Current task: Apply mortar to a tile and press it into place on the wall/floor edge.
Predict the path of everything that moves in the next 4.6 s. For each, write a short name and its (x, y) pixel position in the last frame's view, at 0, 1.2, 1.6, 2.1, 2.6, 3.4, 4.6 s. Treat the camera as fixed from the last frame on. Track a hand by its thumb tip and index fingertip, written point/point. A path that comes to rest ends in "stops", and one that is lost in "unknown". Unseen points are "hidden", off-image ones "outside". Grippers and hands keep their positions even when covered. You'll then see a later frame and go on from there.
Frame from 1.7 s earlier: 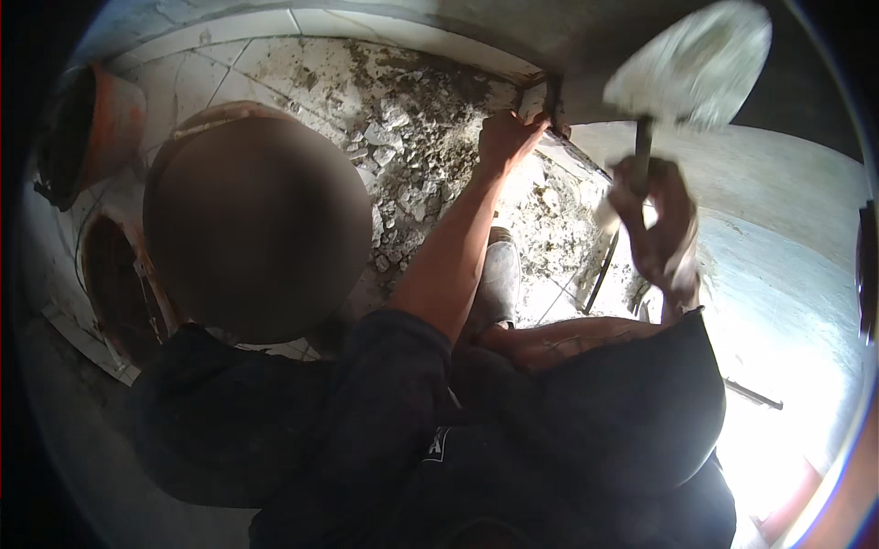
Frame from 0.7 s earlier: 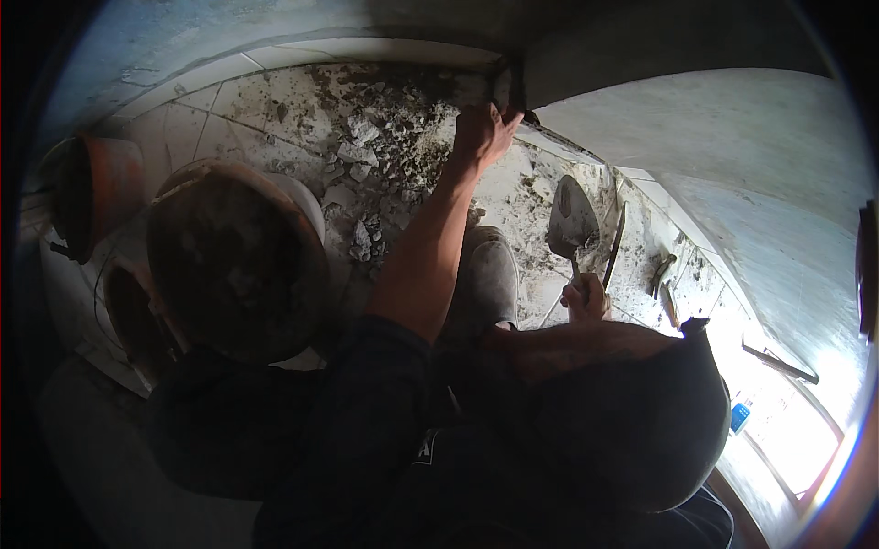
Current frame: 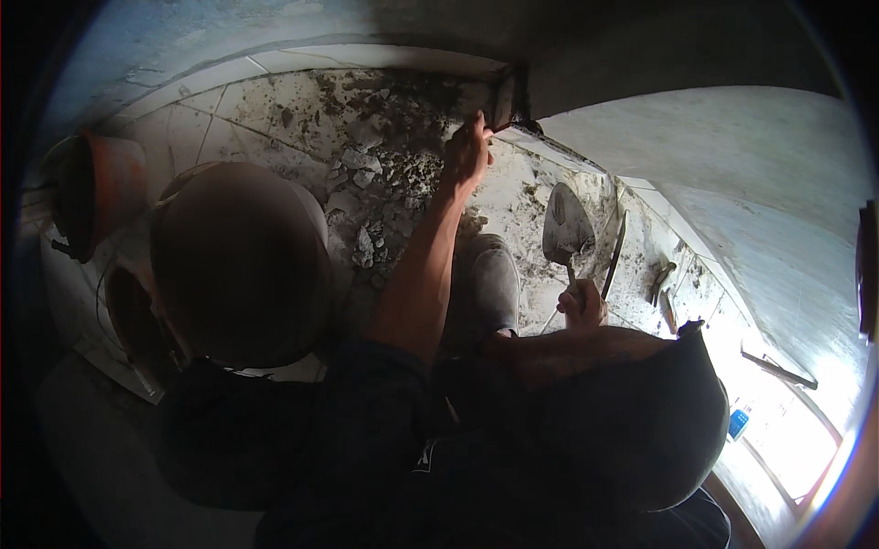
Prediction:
pointed trowel with wooden handle: (569, 247) (445, 126) (440, 162) (442, 162) (451, 167) (438, 176) (278, 316)
left hand: (486, 120)/(489, 127) (441, 154)/(440, 138) (367, 133)/(368, 128) (365, 135)/(372, 135) (368, 136)/(373, 136) (367, 144)/(372, 143) (483, 163)/(476, 128)
right hand: (562, 291)/(571, 290) (461, 166)/(460, 164) (434, 184)/(429, 194) (428, 175)/(423, 184) (438, 187)/(434, 196) (434, 186)/(430, 197) (603, 265)/(609, 263)

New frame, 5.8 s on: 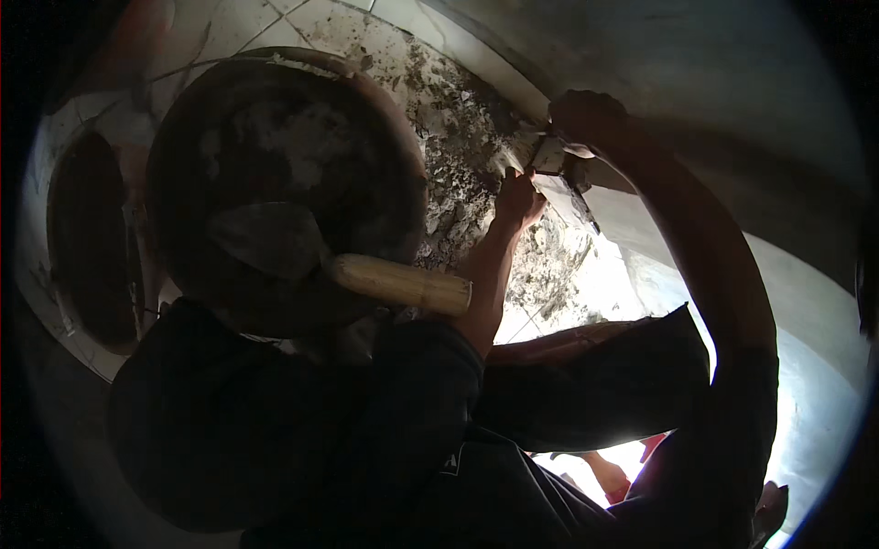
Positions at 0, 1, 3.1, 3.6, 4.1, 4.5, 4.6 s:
long flat metal chisel: (544, 140) (555, 146) hidden (549, 71) (524, 75) (512, 69) (512, 72)
left hand: (534, 196)/(533, 181) (535, 196)/(531, 177) (531, 167)/(514, 169) (559, 153)/(541, 153) (556, 162)/(552, 159) stops
right hand: (574, 134)/(572, 129) (585, 147)/(582, 147) (511, 70)/(514, 58) (519, 73)/(526, 62) (500, 75)/(515, 72) (495, 72)/(505, 64) (495, 68)/(507, 59)

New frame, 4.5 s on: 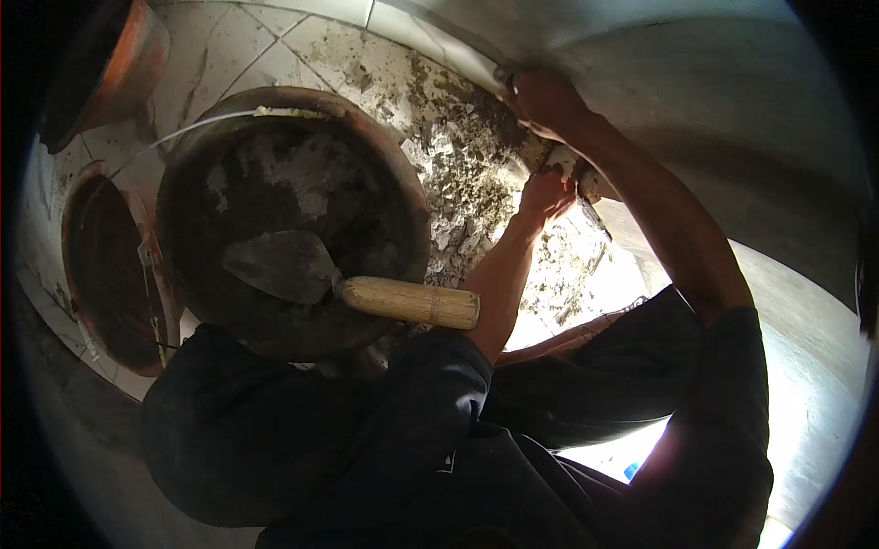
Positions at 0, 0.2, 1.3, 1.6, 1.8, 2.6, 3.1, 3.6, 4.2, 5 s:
long flat metal chisel: (516, 99) (516, 103) (522, 111) (522, 113) (520, 112) (528, 119) (537, 121) (539, 124) (591, 119) (621, 323)
left hand: (570, 182)/(563, 183) (572, 181)/(559, 180) (572, 202)/(556, 180) (566, 212)/(551, 183) (566, 211)/(550, 182) (565, 214)/(559, 181) (565, 189)/(562, 189) (560, 189)/(560, 190) (564, 185)/(559, 187) (544, 198)/(546, 180)
right hand: (499, 98)/(510, 88) (499, 95)/(512, 82) (501, 106)/(523, 103) (498, 108)/(519, 104) (498, 113)/(520, 107) (511, 115)/(519, 98) (518, 113)/(522, 95) (520, 115)/(529, 99) (599, 64)/(605, 52) (634, 318)/(638, 317)

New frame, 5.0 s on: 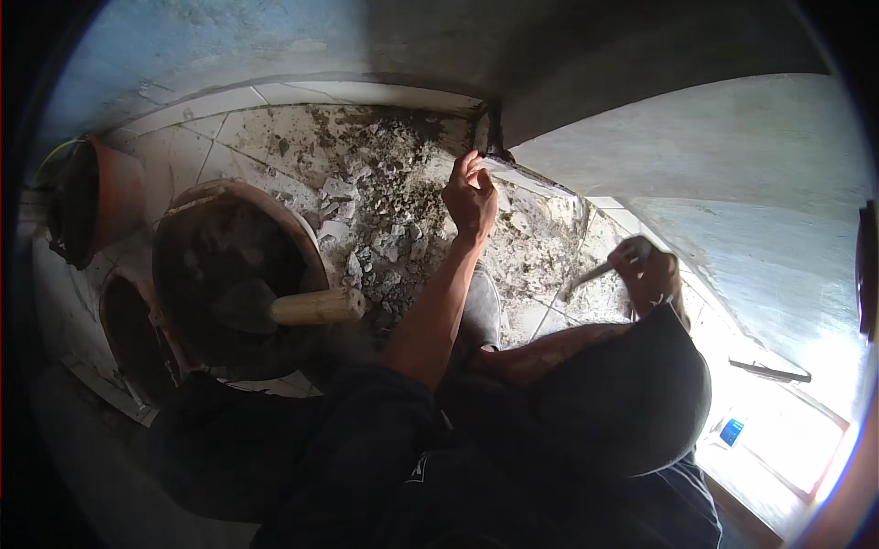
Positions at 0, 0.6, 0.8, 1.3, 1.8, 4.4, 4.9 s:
pointed trowel with wooden handle: (275, 310) (275, 310) (275, 310) (275, 310) (275, 310) (468, 217) (471, 201)
long flat metal chisel: (602, 269) (576, 295) (574, 297) (552, 297) hidden hidden hidden
left hand: (480, 170)/(474, 152) (487, 175)/(475, 154) (487, 184)/(472, 155) (482, 180)/(470, 143) (488, 155)/(472, 124) unknown
right hand: (615, 258)/(621, 256) (577, 288)/(583, 286) (566, 285)/(575, 286) (541, 279)/(553, 284) (535, 265)/(546, 264) (472, 218)/(459, 229) (475, 198)/(460, 207)

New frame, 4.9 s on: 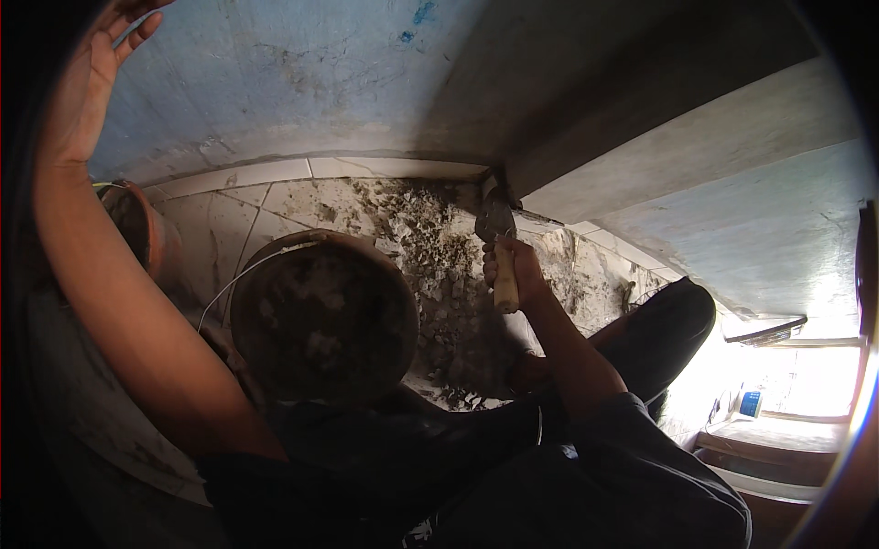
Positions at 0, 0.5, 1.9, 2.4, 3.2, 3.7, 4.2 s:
pointed trowel with wooden handle: (499, 240) (494, 230) (483, 221) (476, 227) (474, 240) (475, 228) (444, 249)
right hand: (499, 238)/(488, 248) (495, 220)/(485, 228) (483, 211)/(472, 219) (474, 221)/(461, 230) (460, 236)/(449, 248) (449, 231)/(444, 236) (420, 254)/(415, 266)

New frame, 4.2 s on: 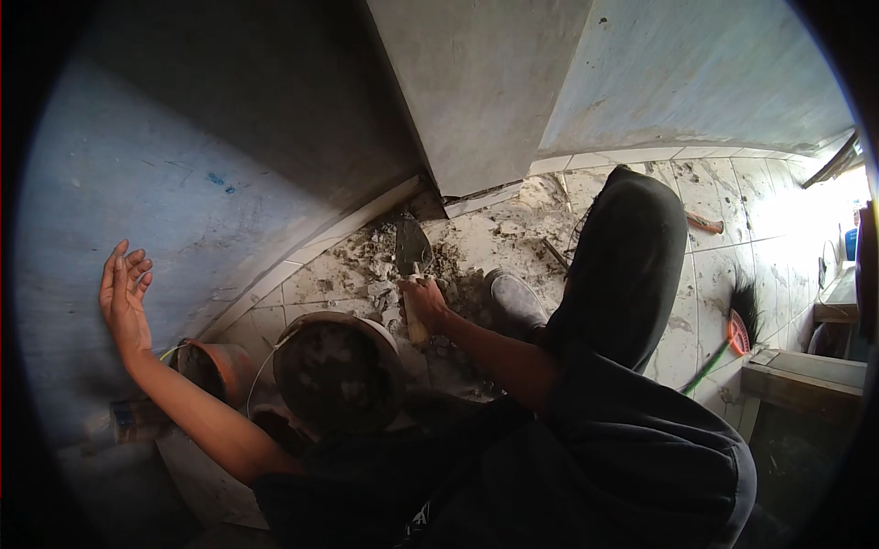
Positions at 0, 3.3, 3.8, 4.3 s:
pointed trowel with wooden handle: (413, 270) (419, 250) (423, 227) (427, 238)
right hand: (399, 284)/(403, 294) (413, 238)/(408, 249) (424, 213)/(408, 222) (430, 224)/(415, 236)

